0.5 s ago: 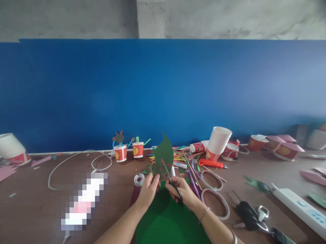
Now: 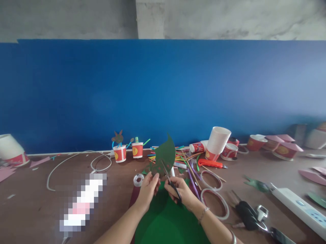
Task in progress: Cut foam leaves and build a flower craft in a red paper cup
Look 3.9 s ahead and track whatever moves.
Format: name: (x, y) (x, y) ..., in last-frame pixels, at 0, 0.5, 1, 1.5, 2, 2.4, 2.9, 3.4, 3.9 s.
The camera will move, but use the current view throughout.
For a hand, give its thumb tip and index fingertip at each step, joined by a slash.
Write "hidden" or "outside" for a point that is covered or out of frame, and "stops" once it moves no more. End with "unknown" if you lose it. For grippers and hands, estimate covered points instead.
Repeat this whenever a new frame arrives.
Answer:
large green foam piece: (166, 155) (169, 158) (172, 160) (174, 164) (174, 165) (175, 168) stops

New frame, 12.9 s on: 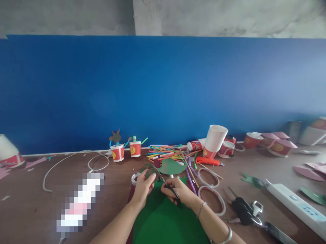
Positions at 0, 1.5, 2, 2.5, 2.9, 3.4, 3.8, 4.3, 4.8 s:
black-handled scissors: (166, 184) (180, 171) (171, 183) (167, 188) (164, 184) (165, 183) (167, 182) stops
large green foam piece: (172, 167) (168, 169) (149, 154) (143, 154) (157, 159) (157, 159) (162, 161) (167, 163) (168, 163)
small green foam leaf: (151, 174) (153, 176) (135, 176) (135, 178) (140, 177) (141, 178) (142, 176) (142, 174) (141, 172)
left hand: (157, 173)/(155, 175) (160, 177)/(161, 184) (147, 168)/(148, 173) (145, 167)/(144, 173) (154, 171)/(153, 177) (154, 170)/(152, 177) (157, 173)/(153, 179) stops
right hand: (161, 191)/(163, 193) (182, 174)/(177, 164) (166, 181)/(165, 176) (159, 191)/(159, 189) (156, 189)/(158, 189) (157, 187)/(159, 189) (158, 188)/(160, 187) (160, 187)/(162, 188) (161, 185)/(163, 189)

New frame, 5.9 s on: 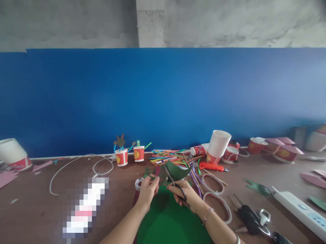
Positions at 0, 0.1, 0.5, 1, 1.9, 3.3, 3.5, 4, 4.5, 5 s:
black-handled scissors: (175, 184) (175, 184) (174, 186) (172, 190) (172, 190) (176, 183) (177, 183) (169, 190) stops
small green foam leaf: (150, 174) (150, 174) (158, 172) (154, 171) (154, 171) (162, 176) (163, 176) (158, 176) stops
left hand: (160, 176)/(157, 182) (160, 176)/(157, 182) (157, 174)/(156, 179) (157, 175)/(154, 181) (157, 175)/(153, 182) (164, 180)/(160, 187) (167, 183)/(162, 189) (162, 178)/(159, 185) (164, 180)/(162, 189) (165, 180)/(164, 186)
right hand: (167, 187)/(168, 193) (167, 186)/(169, 192) (169, 190)/(168, 194) (167, 195)/(167, 198) (166, 194)/(168, 200) (169, 184)/(170, 187) (169, 183)/(171, 187) (161, 194)/(163, 193) stops

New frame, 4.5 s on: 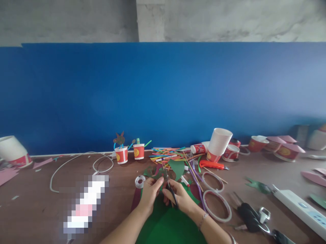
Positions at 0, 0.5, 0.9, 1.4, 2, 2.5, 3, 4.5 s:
left hand: (164, 177)/(162, 186) (165, 178)/(164, 183) (165, 178)/(164, 183) (164, 177)/(161, 185) (161, 176)/(158, 184) (162, 177)/(158, 185) (161, 175)/(158, 184) (157, 172)/(157, 181)

